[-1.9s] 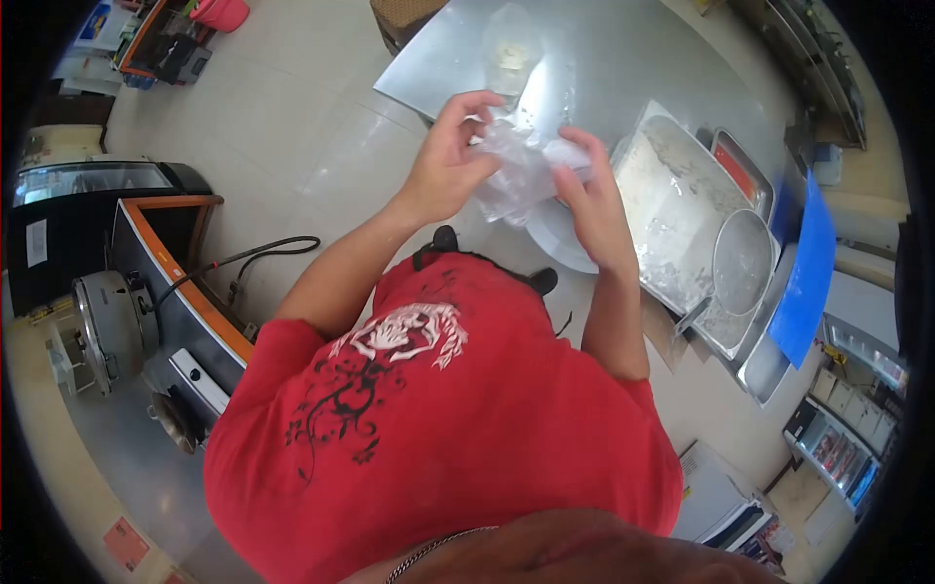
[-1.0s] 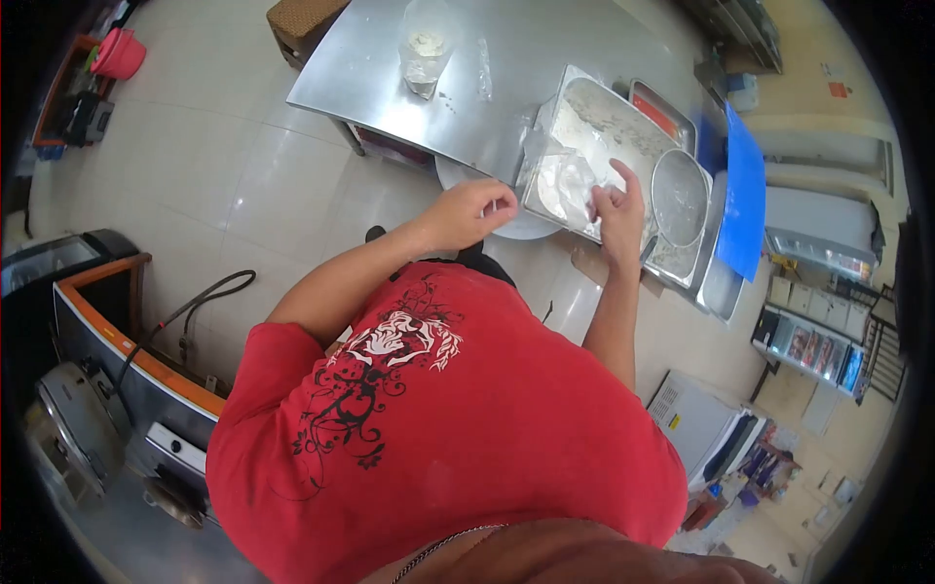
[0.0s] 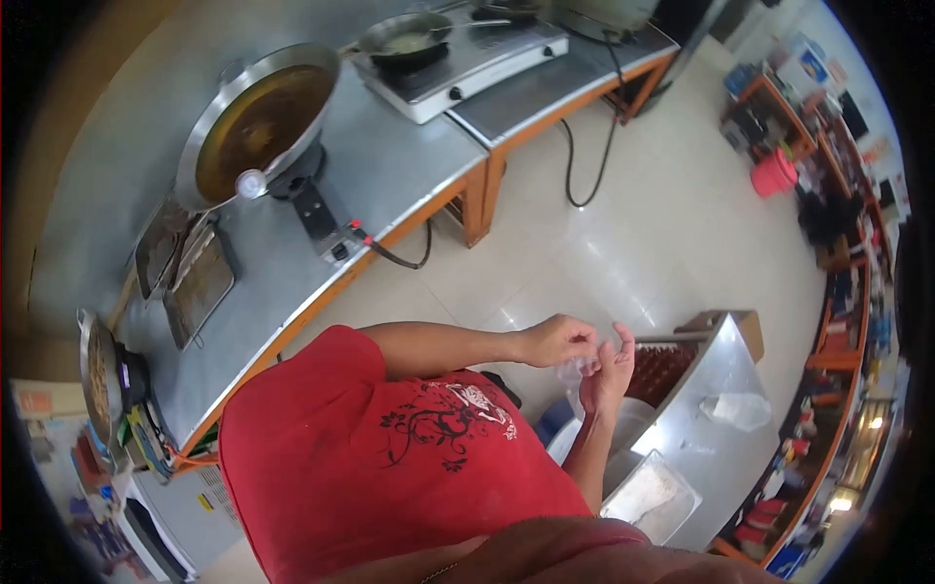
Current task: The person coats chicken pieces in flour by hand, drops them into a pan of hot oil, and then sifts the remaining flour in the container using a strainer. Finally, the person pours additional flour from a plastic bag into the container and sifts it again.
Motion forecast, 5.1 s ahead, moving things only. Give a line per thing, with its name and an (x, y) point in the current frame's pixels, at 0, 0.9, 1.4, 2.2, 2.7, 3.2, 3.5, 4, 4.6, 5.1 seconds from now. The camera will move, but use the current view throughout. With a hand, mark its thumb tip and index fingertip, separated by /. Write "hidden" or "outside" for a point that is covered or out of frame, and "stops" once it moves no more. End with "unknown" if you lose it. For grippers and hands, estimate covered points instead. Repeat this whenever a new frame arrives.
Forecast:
long-handled round mesh skimmer: (158, 248) (158, 248) (158, 248) (158, 248) (158, 248) (158, 248) (158, 248) (158, 248) (112, 228) (79, 383)
left hand: (591, 349)/(585, 352) (467, 315)/(465, 316) (581, 374)/(579, 371) (632, 336)/(639, 326) (550, 359)/(546, 352) (272, 388)/(274, 387) (195, 441)/(199, 441) (237, 491)/(244, 495) (240, 515)/(247, 517) (241, 536)/(247, 537)
right hand: (607, 341)/(617, 328) (474, 312)/(472, 303) (614, 350)/(594, 337) (688, 254)/(651, 220) (566, 251)/(521, 221) (267, 316)/(271, 318) (200, 345)/(207, 348) (192, 321)/(190, 312) (132, 311)/(136, 302) (56, 445)/(56, 432)

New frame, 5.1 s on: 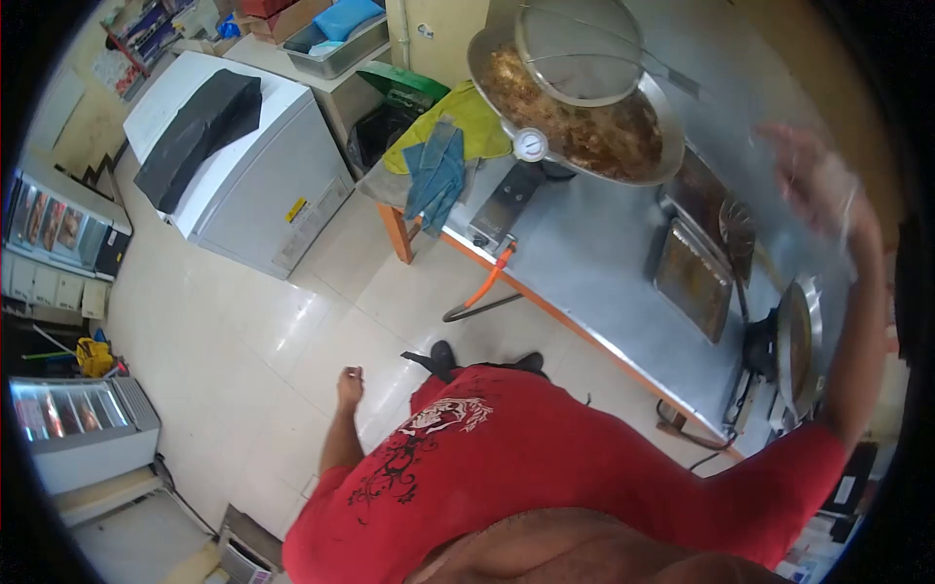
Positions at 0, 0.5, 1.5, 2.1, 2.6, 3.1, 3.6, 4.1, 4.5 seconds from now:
long-handled round mesh skimmer: (587, 53) (531, 77) (596, 56) (681, 97) (737, 193) (801, 323) (828, 363) (806, 362) (801, 350)
left hand: (360, 368)/(359, 374) (384, 394)/(383, 398) (381, 395)/(382, 391) (379, 363)/(382, 366) (436, 402)/(436, 400) (511, 400)/(507, 403) (565, 405)/(563, 408) (599, 443)/(596, 443) (601, 496)/(601, 492)
right hand: (783, 160)/(768, 143) (674, 146)/(672, 126) (743, 107)/(726, 78) (754, 217)/(746, 218) (745, 298)/(743, 292) (826, 346)/(817, 344) (826, 433)/(826, 428) (822, 433)/(818, 433) (821, 432)/(818, 426)

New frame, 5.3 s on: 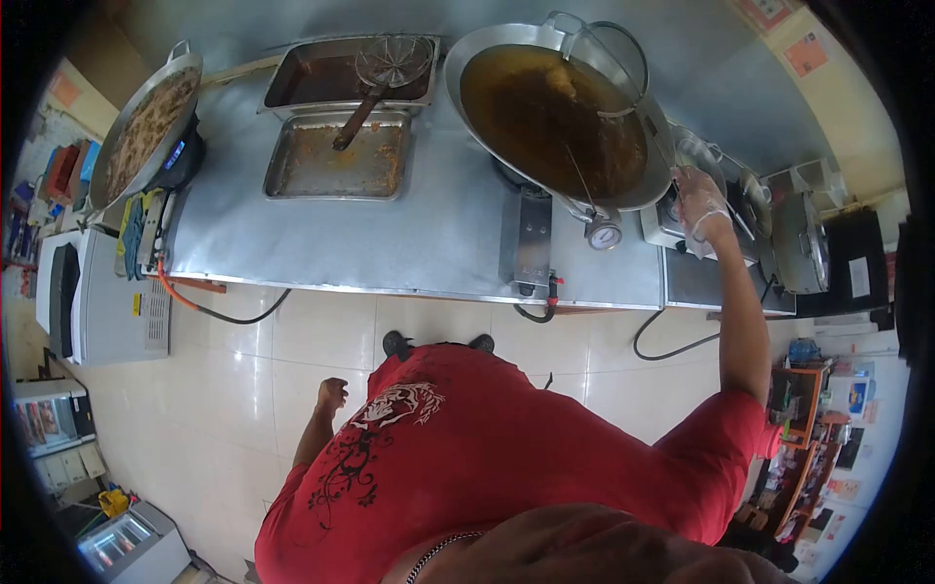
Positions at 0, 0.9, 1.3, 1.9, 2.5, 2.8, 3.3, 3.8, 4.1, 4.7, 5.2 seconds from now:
long-handled round mesh skimmer: (611, 76) (601, 96) (608, 89) (611, 91) (626, 133) (584, 114) (563, 87) (571, 73) (582, 82) (466, 60) (318, 62)
left hand: (344, 383)/(349, 381) (391, 389)/(394, 388) (403, 401)/(399, 394) (335, 336)/(339, 336) (318, 346)/(323, 345) (344, 370)/(349, 369) (361, 386)/(362, 386) (314, 363)/(320, 365) (250, 348)/(255, 350) (231, 356)/(237, 357) (223, 387)/(230, 385)
right hand: (675, 186)/(674, 179) (692, 186)/(683, 185) (708, 190)/(698, 193) (694, 236)/(689, 230) (700, 221)/(684, 206) (679, 175)/(668, 175) (673, 160)/(659, 161) (655, 161)/(644, 161) (609, 154)/(603, 164) (451, 106)/(442, 109) (292, 129)/(300, 119)

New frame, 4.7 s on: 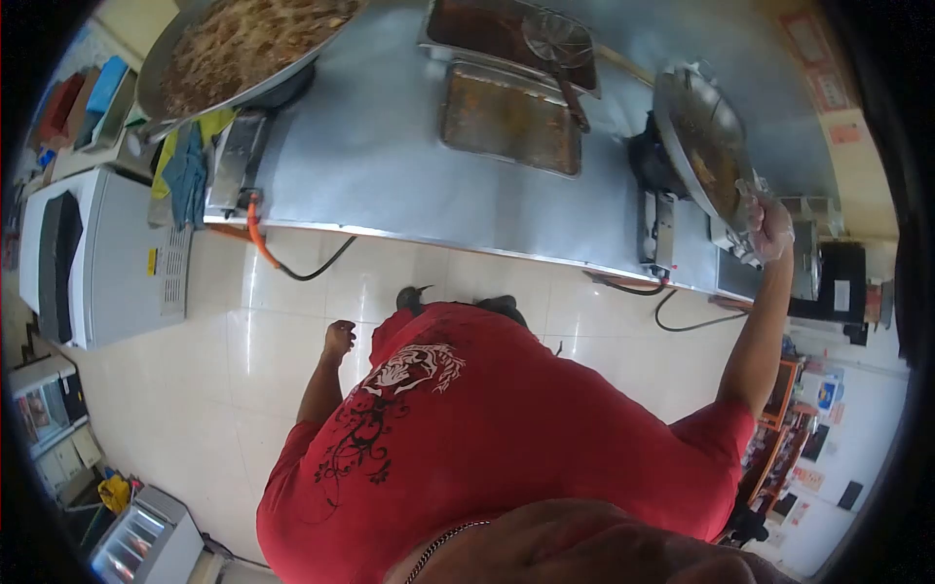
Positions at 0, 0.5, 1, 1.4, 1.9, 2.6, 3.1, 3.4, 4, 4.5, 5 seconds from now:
long-handled round mesh skimmer: (704, 114) (520, 20) (485, 33) (485, 33) hidden hidden hidden hidden hidden hidden hidden
left hand: (350, 326)/(354, 326) (330, 363)/(336, 360) (358, 296)/(358, 303) (497, 306)/(485, 304) (643, 521)/(646, 518) (660, 511)/(658, 510) (659, 513)/(657, 511) stops
right hand: (756, 189)/(745, 183) (575, 101)/(575, 93) (471, 185)/(472, 178) (627, 396)/(621, 396) (671, 532)/(668, 526) (631, 513)/(625, 513) (636, 513)/(630, 505) (631, 524)/(634, 515) (578, 579)/(572, 570) (610, 540)/(597, 548) (637, 518)/(630, 518)

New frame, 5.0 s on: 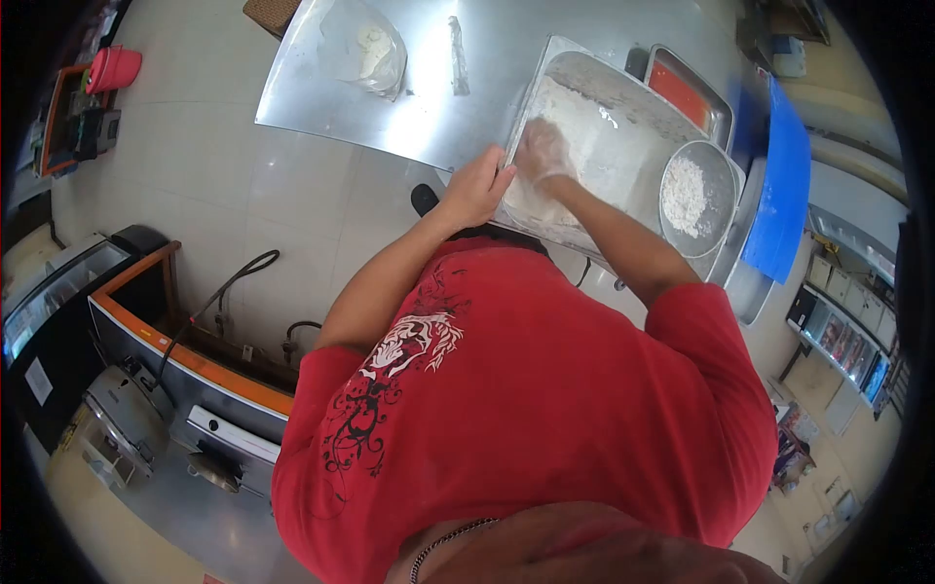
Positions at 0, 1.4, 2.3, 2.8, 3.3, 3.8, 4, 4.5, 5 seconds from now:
right hand: (520, 140)/(526, 135) (584, 173)/(596, 168) (628, 184)/(607, 176) (701, 172)/(705, 173) (549, 144)/(555, 131) (517, 119)/(525, 108) (507, 185)/(509, 181) (613, 192)/(593, 179) (682, 167)/(683, 166)

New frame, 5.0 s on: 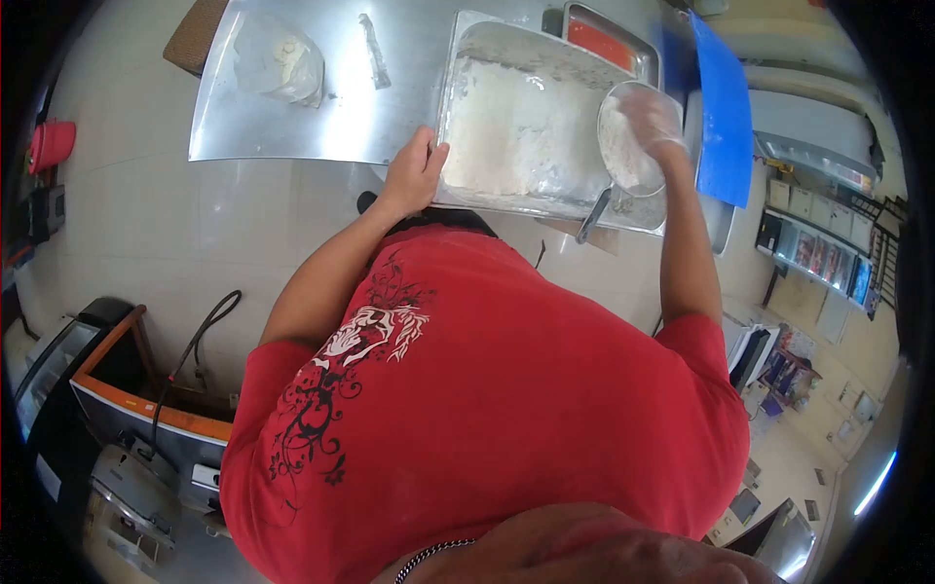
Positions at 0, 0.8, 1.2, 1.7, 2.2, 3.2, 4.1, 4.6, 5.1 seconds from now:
large rectangular steel flour container: (552, 126) (550, 121) (558, 117) (556, 113) (553, 102) (540, 109) (522, 93) (548, 103) (552, 108)
left hand: (444, 147)/(432, 149) (443, 146)/(432, 149) (444, 127)/(433, 131) stops
right hand: (615, 107)/(616, 107) (493, 153)/(474, 152) (664, 140)/(668, 127) (493, 129)/(490, 124) (460, 109)/(459, 108) (562, 117)/(563, 123) (546, 76)/(567, 82) (462, 117)/(463, 117) (469, 144)/(471, 137)

